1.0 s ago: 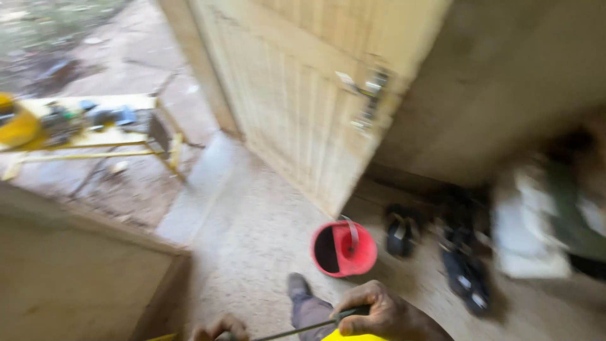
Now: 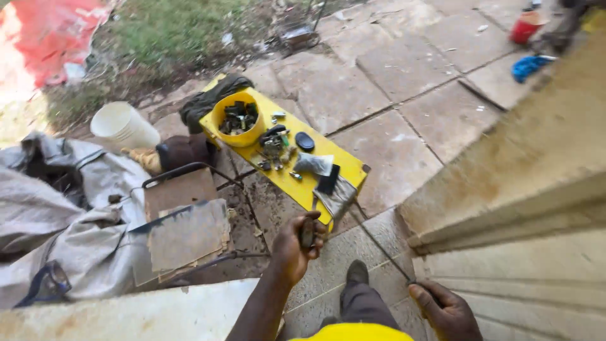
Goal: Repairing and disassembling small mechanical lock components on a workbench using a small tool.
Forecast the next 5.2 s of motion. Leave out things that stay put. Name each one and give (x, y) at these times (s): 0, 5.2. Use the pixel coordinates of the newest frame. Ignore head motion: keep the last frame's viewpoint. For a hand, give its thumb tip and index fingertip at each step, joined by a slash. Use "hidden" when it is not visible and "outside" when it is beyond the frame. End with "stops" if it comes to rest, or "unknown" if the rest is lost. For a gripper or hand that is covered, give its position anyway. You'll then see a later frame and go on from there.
long black-handled screwdriver: (396, 265) (224, 232)
small oval metal lock component: (307, 233) (226, 177)
left hand: (302, 219)/(320, 215) (223, 163)/(237, 175)
right hand: (415, 292)/(410, 288) (213, 251)/(225, 246)

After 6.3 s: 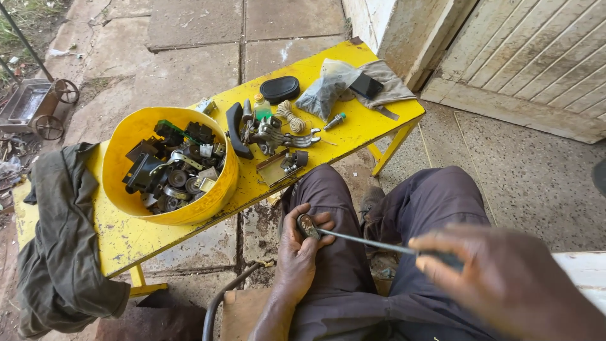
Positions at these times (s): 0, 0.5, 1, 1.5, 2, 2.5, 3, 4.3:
long black-handled screwdriver: (393, 247) (386, 273) (371, 274) (381, 268) (384, 271) (385, 283) (387, 285) (348, 295)
small oval metal lock component: (308, 227) (300, 226) (294, 226) (299, 228) (300, 223) (293, 245) (286, 252) (266, 247)
left hand: (313, 234)/(308, 207) (307, 231)/(304, 208) (307, 230)/(298, 210) (307, 239)/(307, 217) (301, 223)/(308, 210) (281, 218)/(303, 229) (269, 228)/(294, 239) (253, 233)/(268, 235)
right hand: (421, 267)/(411, 246) (417, 303)/(410, 276) (407, 308)/(392, 283) (422, 290)/(402, 278) (419, 298)/(404, 283) (419, 301)/(410, 288) (427, 300)/(416, 290) (376, 315)/(376, 290)

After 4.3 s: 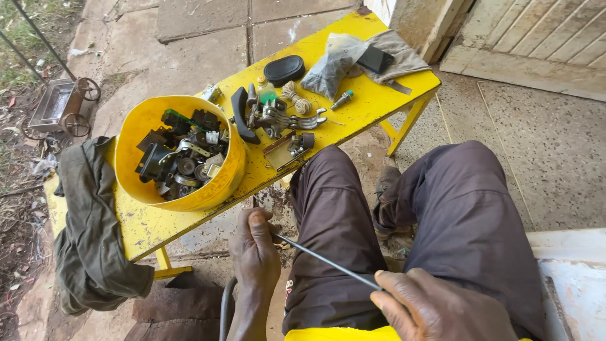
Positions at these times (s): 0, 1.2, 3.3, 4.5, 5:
long black-handled screwdriver: (352, 275) (392, 256) (397, 267) (387, 269) (381, 267)
small oval metal lock component: (271, 230) (290, 224) stops
left hand: (256, 217)/(273, 218) (295, 228)/(295, 203) (282, 223)/(286, 211) (261, 224)/(296, 209) (262, 223)/(296, 209)
right hand: (381, 294)/(381, 269) (426, 282)/(424, 255) (437, 294)/(424, 281) (422, 291)/(409, 274) (412, 290)/(402, 272)

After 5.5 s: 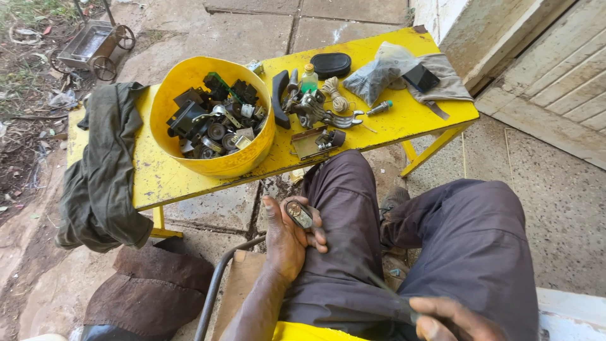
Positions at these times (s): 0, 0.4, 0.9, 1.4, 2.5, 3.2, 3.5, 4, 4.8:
long black-handled screwdriver: (377, 278) (375, 279) (388, 279) (425, 269) hidden (375, 274) (361, 272) (354, 267) (369, 270)
left hand: (263, 204)/(307, 203) (278, 207)/(309, 203) (314, 233)/(323, 210) (313, 222)/(313, 202) (316, 222)/(313, 195) (314, 225)/(314, 196) (308, 224)/(308, 193) (302, 218)/(297, 190) (302, 207)/(309, 190)

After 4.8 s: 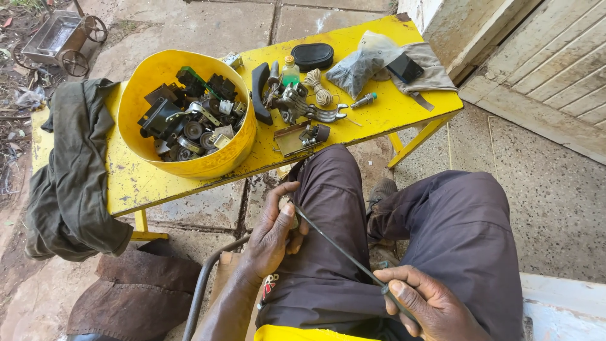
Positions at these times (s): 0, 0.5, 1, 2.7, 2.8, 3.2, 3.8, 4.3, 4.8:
long black-handled screwdriver: (361, 266) (362, 270) (359, 275) (355, 273) (358, 258) (368, 196) (384, 194) (378, 190) (372, 197)
small oval metal lock component: (288, 211) (292, 220) (292, 211) (291, 215) (292, 217) (353, 235) (374, 233) (374, 239) (364, 244)
left hand: (291, 206)/(298, 187) (291, 219)/(303, 197) (295, 213)/(298, 192) (281, 196)/(299, 194) (277, 195)/(298, 195) (346, 218)/(370, 217) (374, 233)/(366, 222) (367, 233)/(366, 234) (355, 240)/(347, 241)
right hand: (395, 287)/(376, 276) (401, 292)/(381, 283) (398, 310)/(377, 286) (387, 299)/(370, 285) unknown

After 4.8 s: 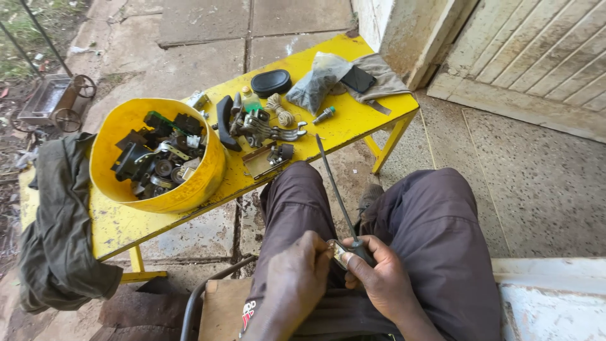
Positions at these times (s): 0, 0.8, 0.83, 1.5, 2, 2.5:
long black-handled screwdriver: (343, 207) (366, 205) (369, 204) (370, 208) (370, 209) (366, 206)
small oval metal lock component: (339, 253) (351, 244) stops
left hand: (328, 251)/(321, 252) (272, 261)/(272, 239) (266, 261)/(269, 243) (159, 259)/(161, 252) (157, 240)/(157, 233) (158, 247)/(161, 238)
right hand: (346, 257)/(344, 246) (358, 247)/(358, 239) stops

